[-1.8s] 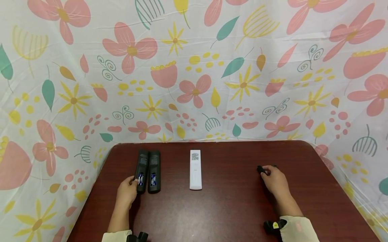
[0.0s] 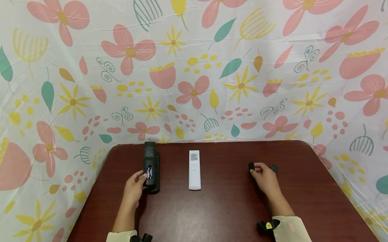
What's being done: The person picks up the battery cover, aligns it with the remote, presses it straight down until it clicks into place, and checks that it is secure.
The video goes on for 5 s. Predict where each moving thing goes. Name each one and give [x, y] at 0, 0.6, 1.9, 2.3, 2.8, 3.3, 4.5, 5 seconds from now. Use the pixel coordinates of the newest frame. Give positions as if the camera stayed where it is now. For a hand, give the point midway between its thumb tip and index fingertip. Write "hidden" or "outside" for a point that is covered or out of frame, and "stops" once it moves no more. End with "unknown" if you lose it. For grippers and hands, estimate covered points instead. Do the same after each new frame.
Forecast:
black remote control: [150, 163] [154, 162] [166, 162] [169, 162] [173, 161] [177, 160] [185, 160] [190, 160]
black battery cover: [252, 167] [245, 168] [235, 167] [234, 167] [231, 166] [229, 165] [219, 164] [212, 165]
left hand: [151, 173] [156, 172] [168, 172] [171, 172] [175, 170] [178, 170] [188, 168] [192, 169]
right hand: [259, 168] [251, 166] [243, 165] [241, 165] [238, 164] [236, 163] [225, 161] [219, 161]

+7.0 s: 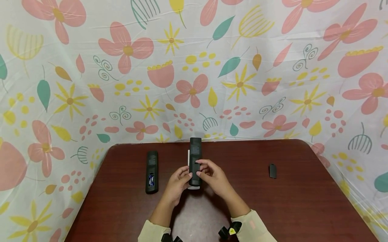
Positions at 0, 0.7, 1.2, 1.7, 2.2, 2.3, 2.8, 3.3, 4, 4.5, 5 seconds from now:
right hand: [203, 167] [204, 167] [203, 168] [204, 167] [208, 161] stops

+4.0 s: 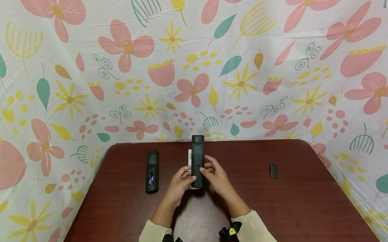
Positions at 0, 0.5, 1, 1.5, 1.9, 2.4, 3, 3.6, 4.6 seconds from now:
black remote control: [198, 161] [199, 161] [200, 160] [201, 160] [203, 161] [204, 161] [206, 163] [207, 165] [208, 168]
black battery cover: [198, 172] [198, 172] [199, 172] [201, 171] [202, 171] [204, 171] [205, 172] [208, 174] [209, 176]
left hand: [201, 172] [202, 172] [202, 172] [203, 172] [204, 173] [206, 174] [208, 175] [211, 176] [216, 180]
right hand: [208, 162] [209, 161] [210, 161] [211, 160] [213, 161] [214, 161] [216, 162] [217, 163] [218, 167]

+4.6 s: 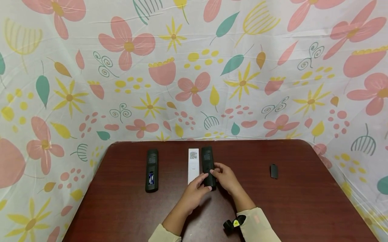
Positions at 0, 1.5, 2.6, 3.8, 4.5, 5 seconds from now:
right hand: [218, 166] [220, 169] [221, 164] [227, 161] [235, 161] [244, 163]

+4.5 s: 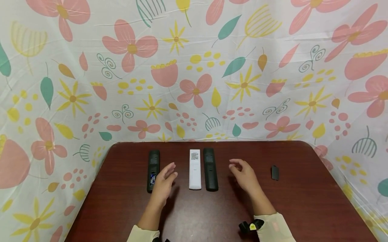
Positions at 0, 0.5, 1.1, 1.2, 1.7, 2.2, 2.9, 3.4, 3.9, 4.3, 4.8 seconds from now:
left hand: [182, 168] [175, 168] [168, 168] [167, 168] [162, 170] [157, 172] [155, 176] [155, 177] [157, 179] stops
right hand: [236, 163] [245, 165] [252, 164] [253, 165] [261, 165] [269, 166] [279, 168] [281, 170] [284, 171] stops

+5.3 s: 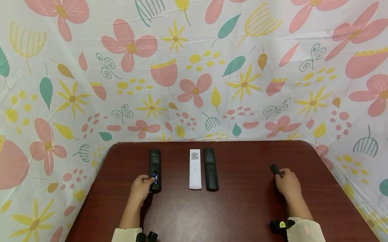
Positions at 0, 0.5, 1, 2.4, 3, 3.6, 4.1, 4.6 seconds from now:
black remote control: [155, 171] [154, 171] [154, 171] [162, 167] [167, 165] [173, 164] [177, 163] [180, 163]
black battery cover: [276, 171] [275, 171] [273, 170] [268, 167] [261, 166] [252, 165] [245, 164] [239, 163]
left hand: [157, 177] [157, 178] [156, 177] [166, 173] [171, 172] [176, 172] [181, 172] [184, 171]
right hand: [286, 172] [284, 172] [283, 172] [274, 166] [267, 164] [259, 162] [251, 162] [245, 160]

